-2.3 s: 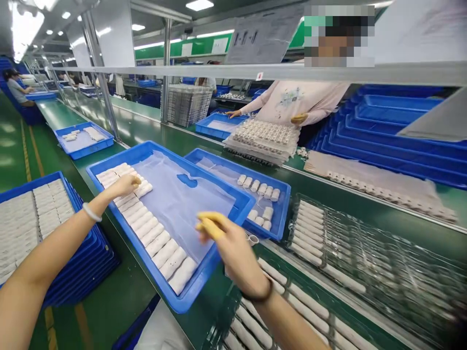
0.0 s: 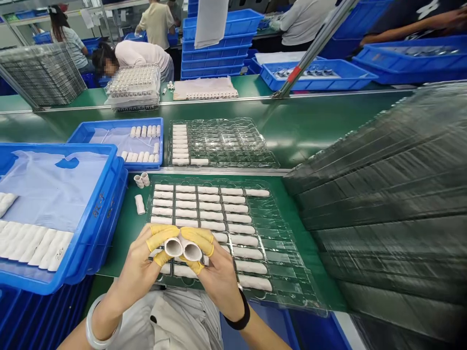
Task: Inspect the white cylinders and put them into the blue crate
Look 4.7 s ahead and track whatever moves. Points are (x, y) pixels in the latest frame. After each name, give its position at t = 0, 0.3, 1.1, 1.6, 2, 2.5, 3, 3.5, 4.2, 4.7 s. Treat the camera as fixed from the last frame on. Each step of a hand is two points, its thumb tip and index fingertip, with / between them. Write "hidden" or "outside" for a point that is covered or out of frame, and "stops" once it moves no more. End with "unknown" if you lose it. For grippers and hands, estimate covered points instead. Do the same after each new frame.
white plastic cylinder: (173, 245) (157, 240) (152, 234) (161, 228) (160, 229) (161, 228) (163, 227) (163, 230) (165, 236) (163, 237)
white plastic cylinder: (191, 250) (172, 242) (168, 236) (183, 229) (183, 230) (181, 229) (182, 228) (180, 230) (182, 234) (178, 243)
left hand: (172, 248)/(182, 234) (154, 242)/(162, 228) (154, 240)/(157, 226) (152, 223)/(162, 220) (150, 225)/(161, 220) (149, 224)/(158, 220) (153, 223)/(162, 220) (155, 218)/(161, 221) (157, 220)/(168, 205) (159, 224)/(165, 216)
right hand: (182, 249)/(177, 235) (164, 242)/(160, 228) (162, 240)/(162, 231) (185, 217)/(174, 224) (182, 217)/(172, 224) (180, 216)/(175, 225) (180, 216)/(173, 221) (180, 214)/(172, 224) (181, 215)/(169, 220) (165, 231)/(165, 234)

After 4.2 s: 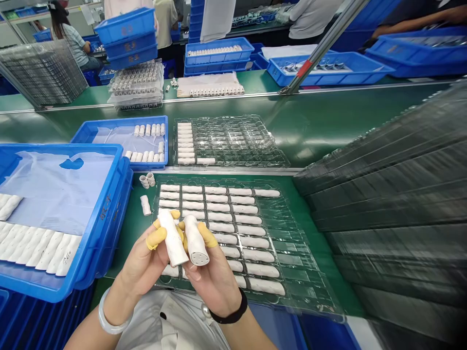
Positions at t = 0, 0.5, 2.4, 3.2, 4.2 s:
white plastic cylinder: (172, 238) (171, 240) (154, 148) stops
white plastic cylinder: (196, 241) (190, 250) (148, 205) (176, 231) (172, 233)
left hand: (169, 226)/(177, 208) (169, 228)/(174, 219) (109, 241)/(121, 229) (166, 223)/(171, 209) (167, 220)/(169, 206)
right hand: (193, 220)/(181, 225) (176, 237)/(175, 239) (141, 192)/(136, 183) (166, 237)/(175, 216) (180, 227)/(169, 247)

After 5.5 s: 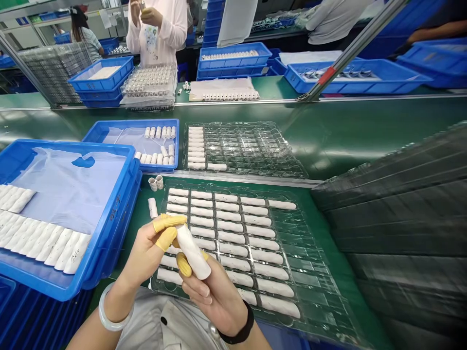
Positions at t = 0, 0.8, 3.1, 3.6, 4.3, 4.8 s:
white plastic cylinder: (17, 198) (17, 198) hidden (87, 272) (153, 257) (149, 251)
white plastic cylinder: (24, 200) (24, 200) hidden (114, 273) (173, 259) (170, 252)
left hand: (177, 228)/(185, 222) (169, 227)/(177, 229) unknown
right hand: (184, 248)/(180, 256) (191, 234)/(174, 241) (179, 183)/(176, 183) (135, 259)/(125, 246) (170, 259)/(167, 245) (166, 254)/(162, 238)

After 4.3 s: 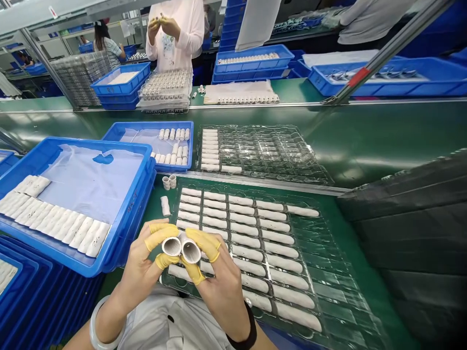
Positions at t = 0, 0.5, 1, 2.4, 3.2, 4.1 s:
white plastic cylinder: (171, 246) (167, 240) (171, 244) (178, 232) (177, 238) (177, 237)
white plastic cylinder: (190, 250) (186, 244) (197, 252) (203, 241) (211, 248) (213, 247)
left hand: (176, 254)/(180, 236) (172, 248)/(176, 232) (171, 226)/(178, 229) (170, 219)/(181, 222) (181, 211)/(192, 222) (179, 212)/(193, 227)
right hand: (187, 251)/(185, 236) (182, 246)/(180, 230) (194, 232)/(185, 238) (202, 222)/(194, 228) (213, 224)/(196, 234) (217, 228)/(204, 230)

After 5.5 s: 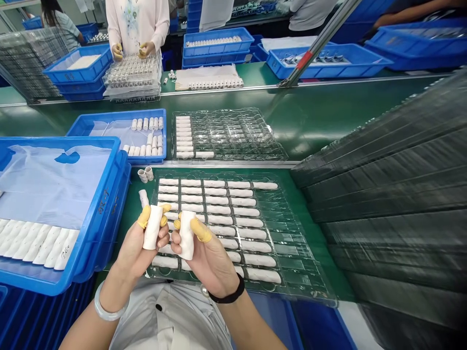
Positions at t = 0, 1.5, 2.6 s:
white plastic cylinder: (153, 227) (173, 229) (173, 228)
white plastic cylinder: (188, 234) (200, 235) (212, 237)
left hand: (152, 203)/(168, 209) (178, 228)/(178, 204) (165, 207)/(179, 220)
right hand: (191, 217)/(182, 221) (199, 220)/(186, 227) (206, 225)/(195, 223)

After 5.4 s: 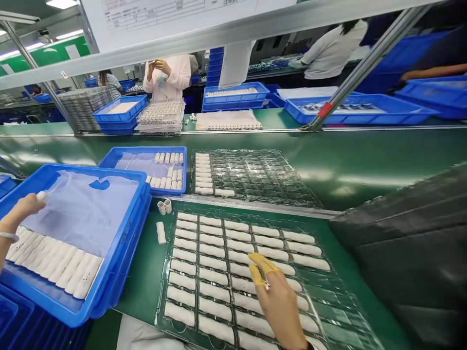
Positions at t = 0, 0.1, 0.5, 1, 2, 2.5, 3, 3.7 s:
white plastic cylinder: hidden (44, 189) (162, 288) (199, 296) (188, 283) (185, 272) (185, 273) (191, 277)
white plastic cylinder: hidden (54, 188) (180, 293) (222, 310) (216, 300) (213, 284) stops
right hand: (252, 269)/(247, 256) (238, 265)/(231, 253) (184, 302)/(162, 283) (213, 306)/(215, 286) (215, 276)/(198, 277) (211, 266)/(201, 273) (211, 266)/(199, 272) (211, 265)/(199, 269)

